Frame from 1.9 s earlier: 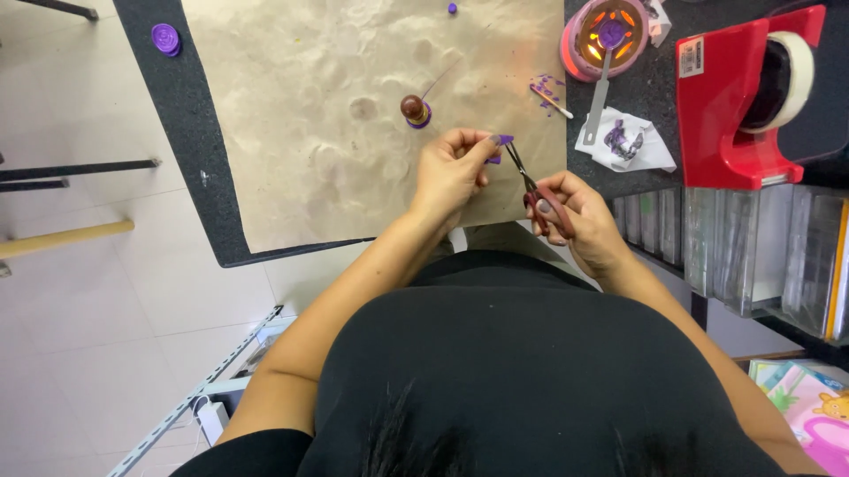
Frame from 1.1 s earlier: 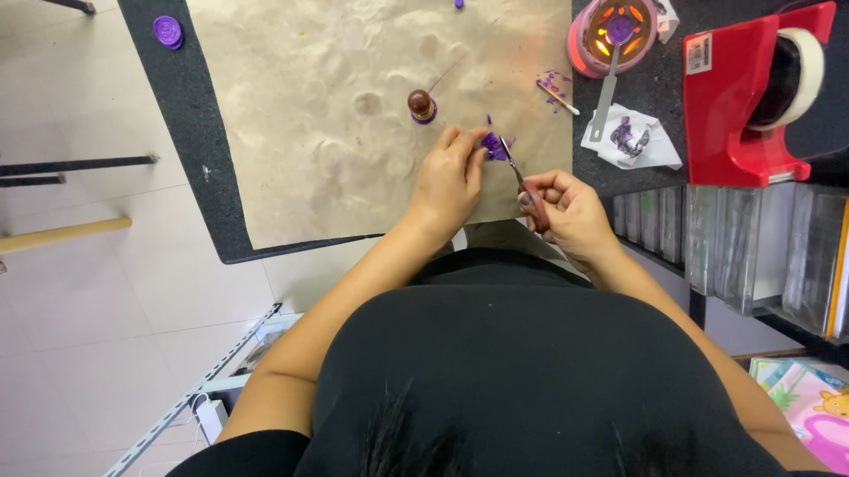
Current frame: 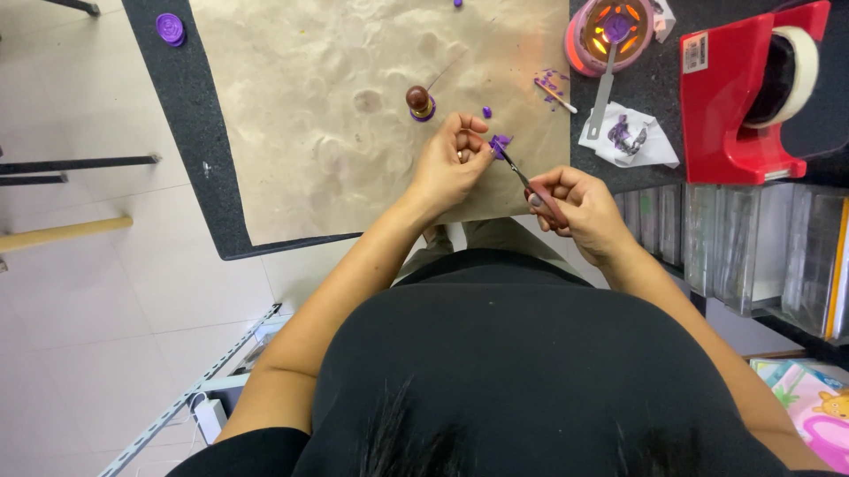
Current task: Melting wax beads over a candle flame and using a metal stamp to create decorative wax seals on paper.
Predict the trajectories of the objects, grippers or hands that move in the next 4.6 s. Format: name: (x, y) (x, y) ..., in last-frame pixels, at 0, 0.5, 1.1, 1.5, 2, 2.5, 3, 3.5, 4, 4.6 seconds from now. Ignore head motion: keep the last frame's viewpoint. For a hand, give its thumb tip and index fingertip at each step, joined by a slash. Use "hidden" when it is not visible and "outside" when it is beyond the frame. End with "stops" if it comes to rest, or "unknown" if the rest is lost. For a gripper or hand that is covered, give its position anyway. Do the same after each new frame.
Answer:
red-handled scissors: (531, 187) (535, 186) (537, 181) (551, 168) (544, 153) (551, 172) stops
purple wax pieces: (499, 144) (499, 145) (496, 146) (504, 134) (486, 122) (493, 133) (493, 134) hidden hidden hidden
cotton swab: (556, 97) (556, 97) (556, 97) (556, 97) (556, 97) hidden hidden hidden (546, 71) outside
left hand: (486, 148)/(482, 127) (488, 152)/(484, 127) (500, 172)/(492, 124) (508, 143)/(507, 118) (505, 132)/(505, 125) (496, 151)/(490, 128) (486, 152)/(497, 122) (555, 144)/(543, 97) (553, 145)/(544, 98) (558, 127)/(556, 100)
right hand: (529, 199)/(531, 185) (535, 198)/(535, 185) (537, 195)/(537, 180) (540, 185)/(556, 173) (537, 173)/(551, 162) (582, 109)/(573, 117) (575, 104)/(564, 111) (558, 98)/(562, 96) (561, 60)/(545, 60) outside

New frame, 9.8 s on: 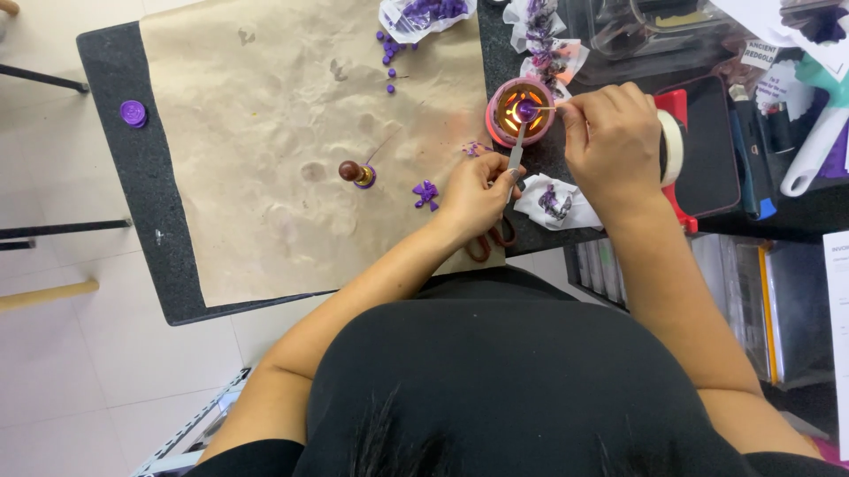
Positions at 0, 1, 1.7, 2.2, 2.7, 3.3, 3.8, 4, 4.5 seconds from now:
right hand: (566, 104)/(569, 112) (552, 112)/(560, 120) (570, 108)/(571, 116) (560, 104)/(573, 123) (550, 114)/(559, 120) (555, 119)/(564, 127) (569, 108)/(574, 120) (567, 104)/(577, 120) (549, 117)/(562, 126)

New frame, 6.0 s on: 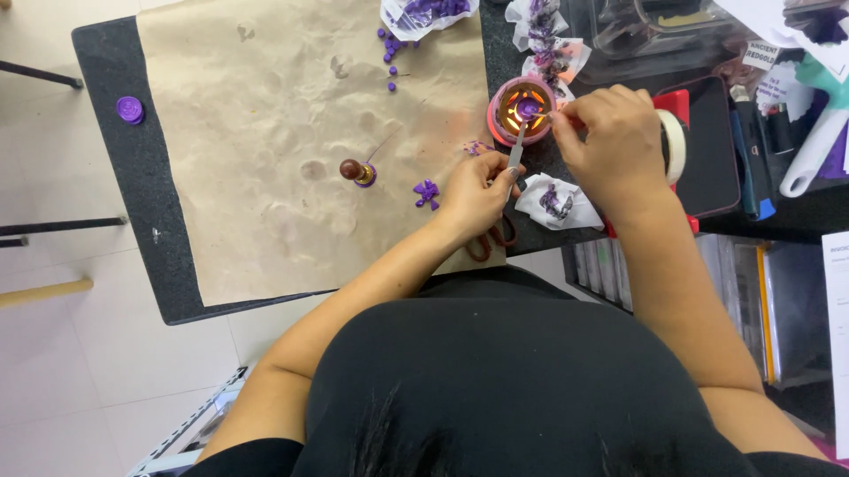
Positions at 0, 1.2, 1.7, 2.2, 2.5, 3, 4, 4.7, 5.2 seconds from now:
cotton swab: (541, 114) (539, 115) (550, 109) (533, 112) (539, 112) (548, 112) (547, 113) (555, 126) (552, 131)
right hand: (554, 114)/(565, 126) (552, 119)/(564, 125) (571, 111)/(577, 128) (547, 116)/(558, 127) (550, 116)/(562, 122) (565, 112)/(575, 127) (562, 113)/(571, 123) (569, 134)/(576, 147) (560, 140)/(566, 152)

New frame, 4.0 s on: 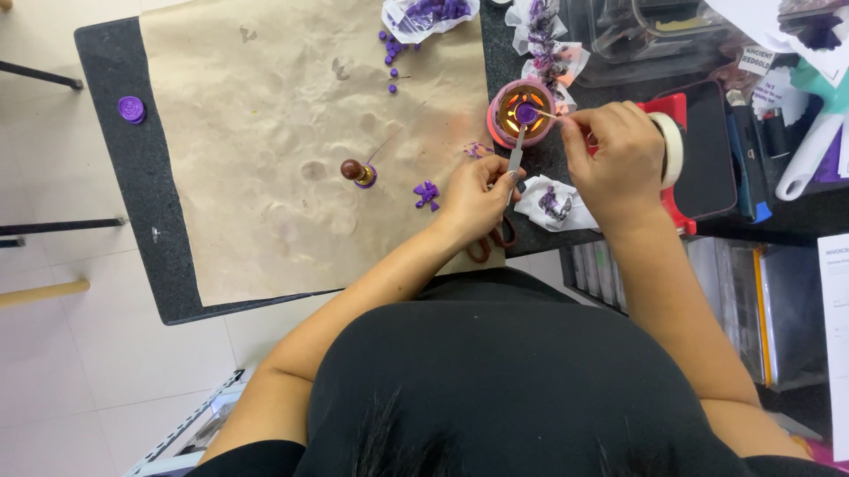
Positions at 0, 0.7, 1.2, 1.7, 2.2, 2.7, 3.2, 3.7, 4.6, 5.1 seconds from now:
cotton swab: (547, 115) (554, 128) (551, 134) (503, 171) (483, 164) stops
metal wax melting spoon: (517, 148) (520, 143) (524, 147) (461, 177) (435, 216) (364, 235) (292, 212) (268, 191) stops
left hand: (509, 171)/(520, 177) (511, 167)/(521, 173) (513, 173)/(524, 178) (456, 210)/(467, 210) (429, 249)/(439, 248) (307, 283)/(321, 273) (290, 264)/(264, 215) (275, 254)/(252, 199) (277, 250)/(254, 197) (284, 249)/(255, 195)
right hand: (562, 114)/(570, 125) (568, 136)/(575, 149) (560, 141)/(565, 154) (512, 176)/(518, 182) (449, 228)/(446, 227) (364, 248)/(362, 251) (305, 220)/(300, 228) (284, 196)/(285, 208) stops

